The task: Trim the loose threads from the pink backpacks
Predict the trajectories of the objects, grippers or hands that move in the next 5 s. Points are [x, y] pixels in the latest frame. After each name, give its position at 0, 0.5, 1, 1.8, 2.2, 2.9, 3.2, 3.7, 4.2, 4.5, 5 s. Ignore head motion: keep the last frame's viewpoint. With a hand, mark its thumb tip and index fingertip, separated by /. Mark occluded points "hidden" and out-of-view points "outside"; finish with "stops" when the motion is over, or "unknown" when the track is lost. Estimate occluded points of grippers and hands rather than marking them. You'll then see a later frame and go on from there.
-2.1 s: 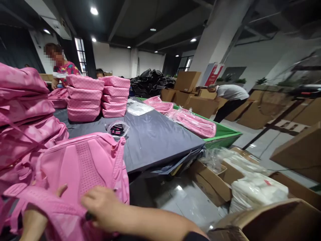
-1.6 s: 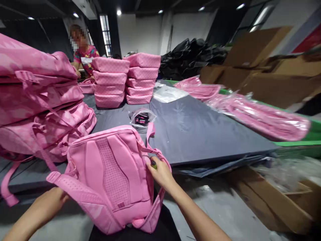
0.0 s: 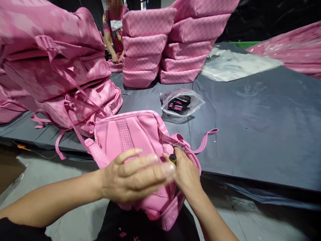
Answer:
pink camouflage backpack: [138, 164] [138, 161] [136, 155] [134, 156] [134, 164] [162, 206] [160, 199] [163, 195] [162, 191] [161, 189] [158, 183]
green and black thread trimmer: [173, 159] [179, 157] [181, 157] [175, 159] [179, 166] [153, 173] [149, 184] [153, 170] [155, 172] [155, 171] [167, 153]
left hand: [153, 181]/[162, 178] [150, 143]/[147, 145] [151, 151]/[149, 153] [150, 150]/[148, 152] [148, 152]/[142, 152] [132, 151]/[134, 128] [133, 147]/[138, 129] [140, 159]/[145, 134] [139, 152]/[145, 133] [143, 154]/[149, 134] [141, 152]/[144, 129]
right hand: [165, 152]/[171, 151] [171, 155]/[171, 148] [168, 151]/[170, 156] [163, 154]/[165, 157] [165, 162]/[167, 160] [147, 168]/[137, 160] [141, 180]/[136, 173] [147, 168]/[144, 159] [148, 173]/[143, 165] [151, 170]/[146, 161] [154, 156]/[153, 144]

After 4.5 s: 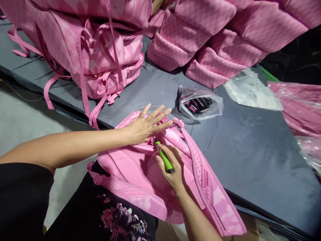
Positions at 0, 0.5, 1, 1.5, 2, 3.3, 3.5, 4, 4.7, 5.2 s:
pink camouflage backpack: [161, 173] [162, 167] [155, 166] [162, 166] [168, 169] [168, 168] [165, 168] [165, 169] [164, 169] [160, 166]
green and black thread trimmer: [164, 157] [187, 147] [169, 123] [171, 124] [170, 123] [169, 122] [169, 122] [168, 122] [164, 147] [148, 136]
left hand: [151, 137]/[172, 121] [149, 134]/[167, 114] [147, 130]/[165, 110] [141, 128]/[159, 115] [134, 132]/[156, 114] [133, 130]/[153, 108] [134, 132]/[157, 112] [134, 134]/[159, 113] [137, 128]/[154, 112] [137, 125]/[154, 113]
right hand: [158, 155]/[158, 145] [169, 144]/[172, 132] [153, 136]/[160, 118] [157, 139]/[162, 118] [157, 138]/[163, 118] unknown

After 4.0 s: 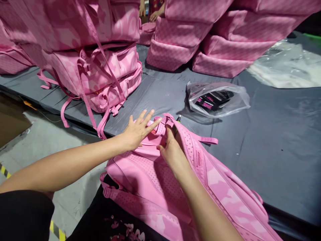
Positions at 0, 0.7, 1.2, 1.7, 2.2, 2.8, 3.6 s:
pink camouflage backpack: [178, 184] [175, 183] [167, 179] [161, 176] [162, 175] [162, 177] [165, 166]
green and black thread trimmer: [175, 127] [170, 158] [153, 145] [152, 151] [153, 153] [155, 153] hidden
left hand: [140, 144]/[161, 118] [141, 137]/[156, 119] [140, 134]/[156, 120] [139, 135]/[157, 119] [141, 134]/[158, 118] [139, 133]/[155, 121] [144, 141]/[156, 121]
right hand: [159, 146]/[166, 124] [165, 161]/[164, 139] [149, 146]/[144, 143] [148, 149]/[145, 144] [148, 151]/[146, 145] [154, 153]/[149, 146] [202, 107]/[213, 106]

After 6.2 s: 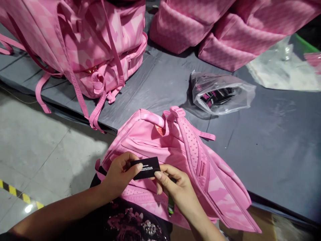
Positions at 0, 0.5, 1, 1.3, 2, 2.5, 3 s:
pink camouflage backpack: [173, 171] [173, 171] [173, 171] [176, 170] [180, 171] [166, 170] [156, 173]
green and black thread trimmer: [172, 199] [179, 201] [171, 198] hidden hidden hidden [183, 159]
black and pink printed card: [145, 168] [153, 170] [164, 161] [181, 138] [171, 140] [147, 145] hidden
left hand: [142, 166]/[137, 169] [138, 176]/[145, 176] [144, 180]/[153, 174] [140, 146]/[145, 141] [140, 152]/[147, 148] [131, 150]/[120, 130] [130, 148]/[120, 130]
right hand: [154, 172]/[150, 175] [167, 169]/[161, 169] [165, 164]/[163, 164] [187, 146]/[183, 139] [177, 141]/[174, 136] [157, 145]/[154, 150] [150, 146]/[146, 148]

